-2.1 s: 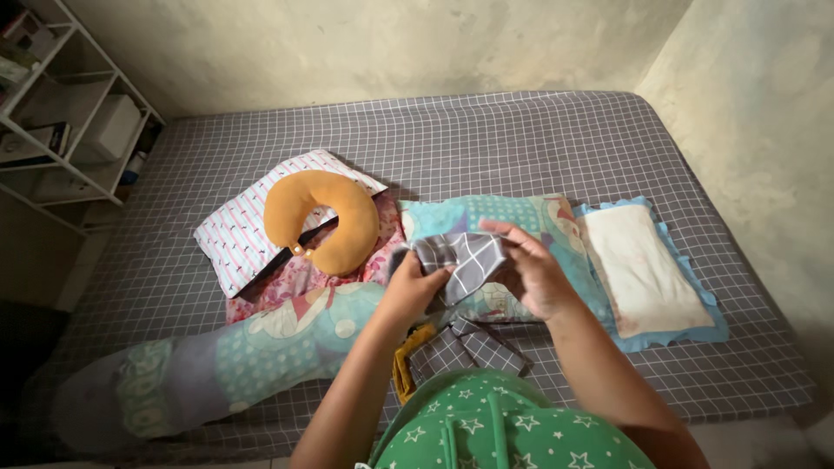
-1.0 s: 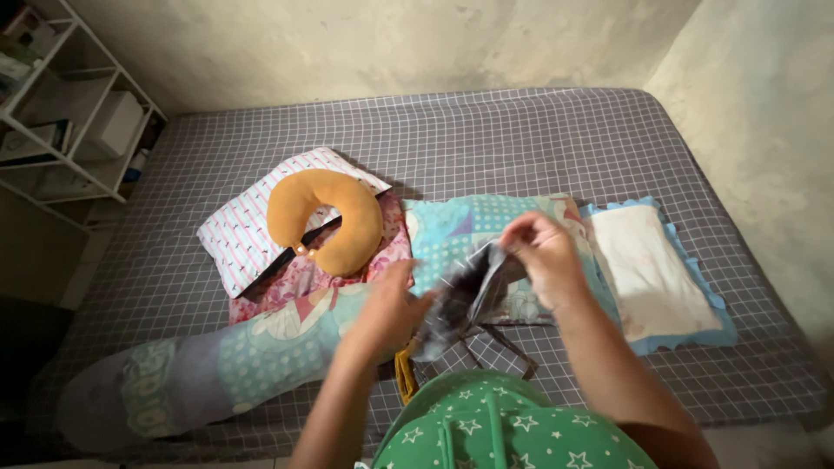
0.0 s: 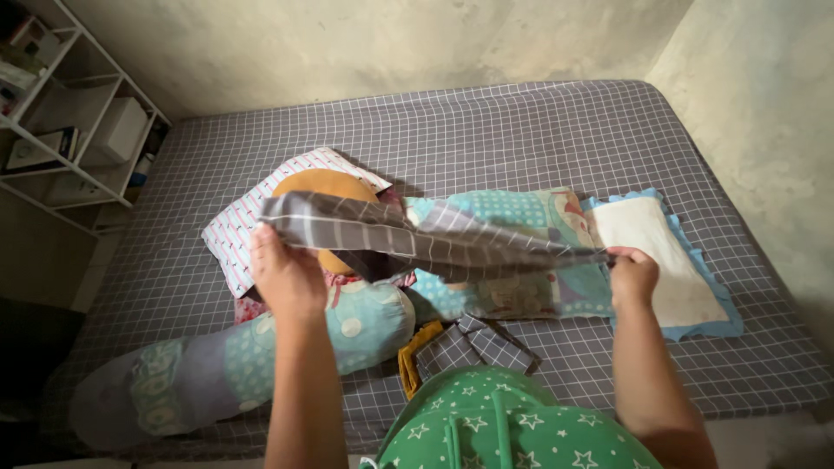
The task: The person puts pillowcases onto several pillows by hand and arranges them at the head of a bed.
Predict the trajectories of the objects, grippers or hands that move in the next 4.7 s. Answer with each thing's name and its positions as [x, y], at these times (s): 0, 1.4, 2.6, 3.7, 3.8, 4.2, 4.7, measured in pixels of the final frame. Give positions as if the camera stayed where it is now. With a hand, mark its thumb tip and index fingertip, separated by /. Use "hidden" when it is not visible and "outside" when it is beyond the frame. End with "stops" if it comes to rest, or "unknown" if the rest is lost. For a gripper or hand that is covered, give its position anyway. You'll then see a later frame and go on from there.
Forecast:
grey checked pillowcase: [430, 245] [491, 305] [446, 260] [448, 276] [445, 278] [434, 290] [446, 325]
left hand: [262, 226]/[273, 215] [422, 272]/[436, 267] [335, 296]/[334, 294] [432, 309]/[427, 290] [432, 312]/[415, 310] [374, 297]/[371, 289] [383, 330]/[393, 334]
right hand: [615, 256]/[608, 251] [528, 276]/[512, 257] [551, 258]/[544, 255] [483, 285]/[475, 274] [497, 276]/[487, 263] [508, 277]/[503, 264] [520, 265]/[508, 269]

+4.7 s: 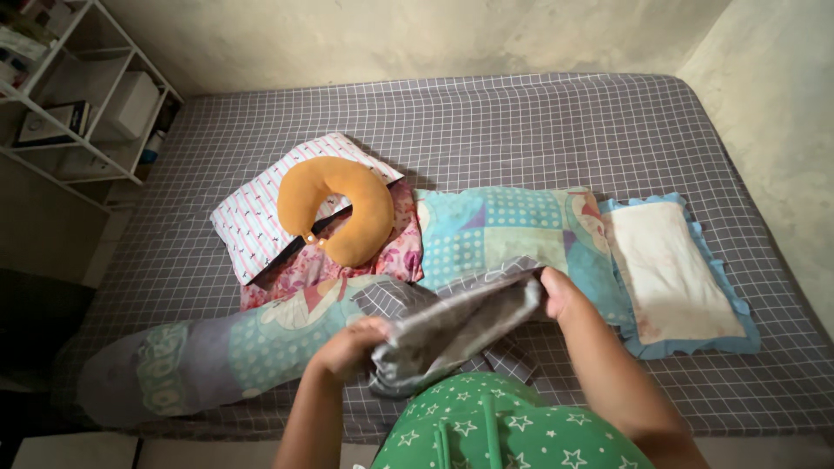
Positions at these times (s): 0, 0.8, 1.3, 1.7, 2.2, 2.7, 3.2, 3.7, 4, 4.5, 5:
grey checked pillowcase: [450, 326] [428, 309] [411, 337] [408, 327] [404, 314] [452, 325] [424, 318] [427, 261] [445, 302] [423, 230] [450, 285]
pink floral pillow: [326, 267] [326, 267] [326, 267] [336, 229] [383, 129] [514, 259] hidden [656, 379] [597, 407] hidden [672, 459]
left hand: [385, 330]/[395, 335] [360, 326]/[364, 281] [354, 364]/[363, 334] unknown
right hand: [529, 266]/[516, 270] [510, 314]/[505, 278] [452, 269]/[449, 273] [407, 243]/[402, 247] [473, 112]/[454, 105] [528, 200]/[525, 185] [587, 238]/[567, 198] [651, 226]/[632, 197] [583, 225]/[570, 206] [604, 273]/[582, 250] [578, 243]/[577, 229]

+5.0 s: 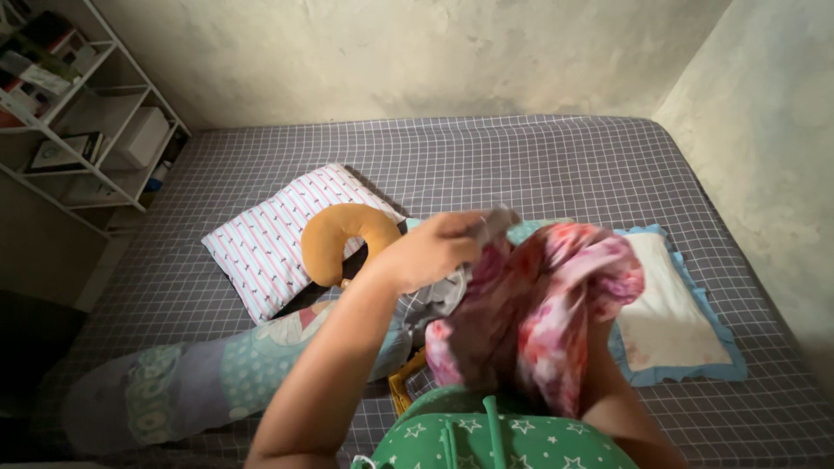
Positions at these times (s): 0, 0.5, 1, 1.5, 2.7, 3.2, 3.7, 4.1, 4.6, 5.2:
grey checked pillowcase: [437, 293] [437, 238] [404, 267] [409, 283] [481, 228] [479, 260] [487, 251] [496, 256] [470, 276] [475, 264]
pink floral pillow: [541, 313] [510, 314] [485, 311] [514, 383] [521, 321] [514, 348] [517, 364] [558, 386] [518, 361] [521, 358]
left hand: [470, 254]/[496, 231] [510, 273]/[513, 215] [484, 232]/[490, 221] [529, 327]/[551, 300] [484, 264]/[456, 207] [495, 300]/[494, 227] [507, 323]/[517, 303] [533, 362]/[532, 336] [452, 273]/[442, 229] [452, 280]/[441, 260]
right hand: [554, 261]/[554, 249] [505, 264]/[524, 231] [474, 293]/[489, 255] [457, 286]/[455, 256] [523, 255]/[518, 211] [487, 270]/[476, 238] [502, 253]/[507, 220] [516, 251]/[521, 219] [538, 311]/[528, 288] [513, 270]/[537, 222]

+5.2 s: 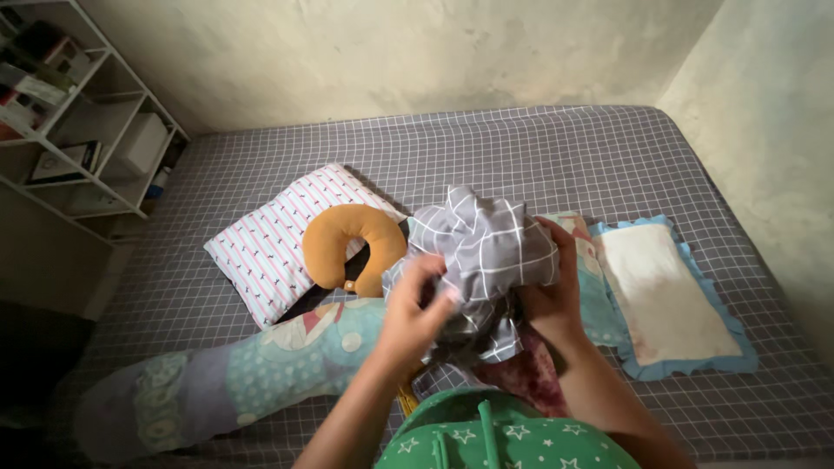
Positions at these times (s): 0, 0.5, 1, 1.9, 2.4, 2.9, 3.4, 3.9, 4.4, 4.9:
grey checked pillowcase: [476, 267] [475, 290] [472, 289] [430, 268] [449, 266] [454, 282] [427, 271] [434, 253] [421, 287] [442, 284]
pink floral pillow: [524, 371] [531, 378] [529, 376] [497, 373] [511, 385] [463, 369] [489, 374] [474, 359] [506, 380] [470, 370]
left hand: [452, 285]/[441, 265] [444, 293]/[452, 298] [411, 273]/[404, 279] [500, 274]/[499, 270] [529, 326]/[538, 308] [464, 270]/[450, 254] [493, 293]/[493, 286] [475, 281]/[455, 256] [502, 305]/[504, 299] [436, 287]/[410, 267]
right hand: [515, 273]/[538, 223] [512, 272]/[529, 241] [523, 273]/[539, 243] [488, 270]/[514, 251] [480, 313]/[483, 296] [471, 309]/[466, 279] [466, 305]/[465, 276] [471, 283]/[470, 248] [463, 303]/[461, 280] [474, 301]/[477, 272]

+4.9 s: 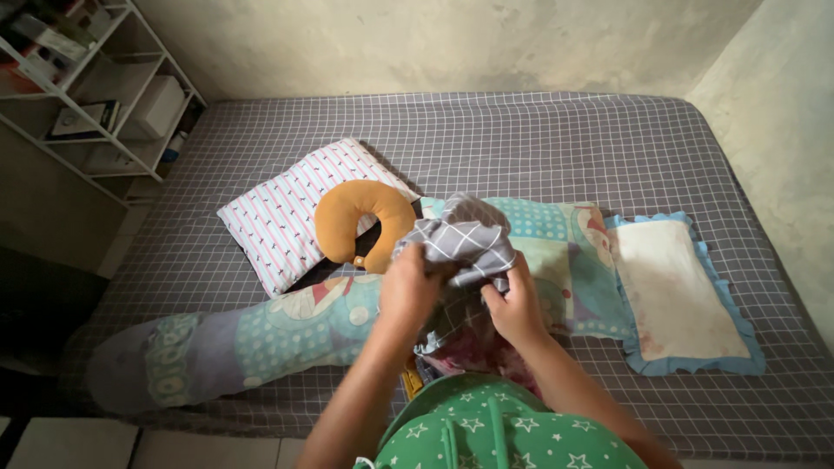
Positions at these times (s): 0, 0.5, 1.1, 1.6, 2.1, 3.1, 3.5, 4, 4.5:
grey checked pillowcase: [456, 267] [437, 249] [452, 278] [464, 282] [466, 268] [459, 289] [460, 274] [469, 282] [471, 274]
pink floral pillow: [480, 354] [483, 340] [525, 377] [533, 385] [525, 381] [520, 376] [520, 377] [526, 371] [531, 385]
left hand: [450, 270]/[425, 248] [384, 229]/[374, 218] [476, 267]/[468, 239] [457, 300]/[446, 295] [482, 316]/[473, 315] [443, 265]/[437, 248] [445, 264]/[440, 249] [462, 271]/[459, 260] [477, 342]/[475, 339]
right hand: [487, 286]/[493, 257] [544, 293]/[537, 280] [471, 279]/[493, 219] [502, 267]/[495, 238] [527, 252]/[536, 231] [504, 317]/[512, 294] [483, 291]/[496, 287] [501, 289]/[513, 248] [530, 252]/[543, 233]

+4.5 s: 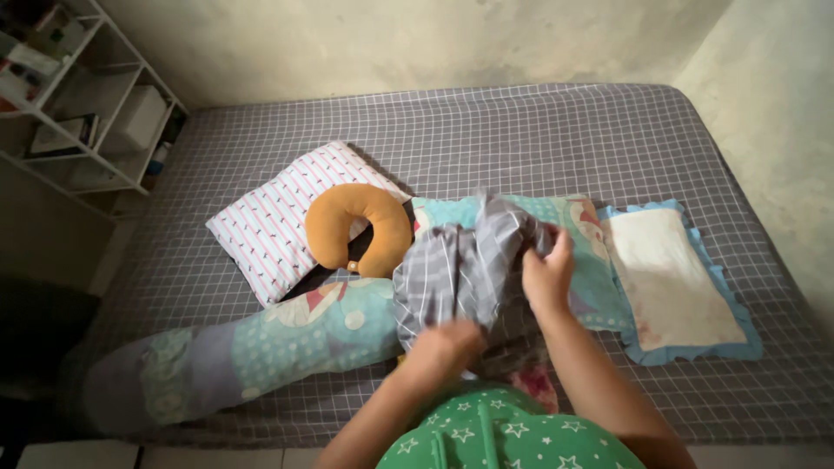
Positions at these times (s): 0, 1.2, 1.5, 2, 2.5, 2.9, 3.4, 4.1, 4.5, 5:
grey checked pillowcase: [467, 274] [455, 279] [465, 258] [466, 267] [483, 317] [489, 316] [482, 323] [490, 298] [483, 303] [475, 281]
pink floral pillow: [532, 384] [516, 377] [510, 378] [520, 381] [547, 366] [552, 315] [558, 255] [550, 354] [551, 357] [513, 362]
left hand: [475, 343]/[473, 340] [416, 259]/[410, 228] [402, 201]/[407, 188] [344, 236]/[374, 226] [462, 252]/[465, 240] [464, 227]/[460, 242] [469, 210]/[467, 221] [485, 262]/[467, 233] [489, 275]/[471, 239] [464, 239]/[446, 236]
right hand: [526, 248]/[538, 228] [506, 336]/[503, 344] [531, 265]/[521, 265] [534, 221]/[520, 216] [539, 236]/[523, 227] [546, 263]/[528, 253] [535, 240]/[517, 228] [542, 267]/[527, 255] [538, 258]/[521, 253] [553, 266]/[538, 261]

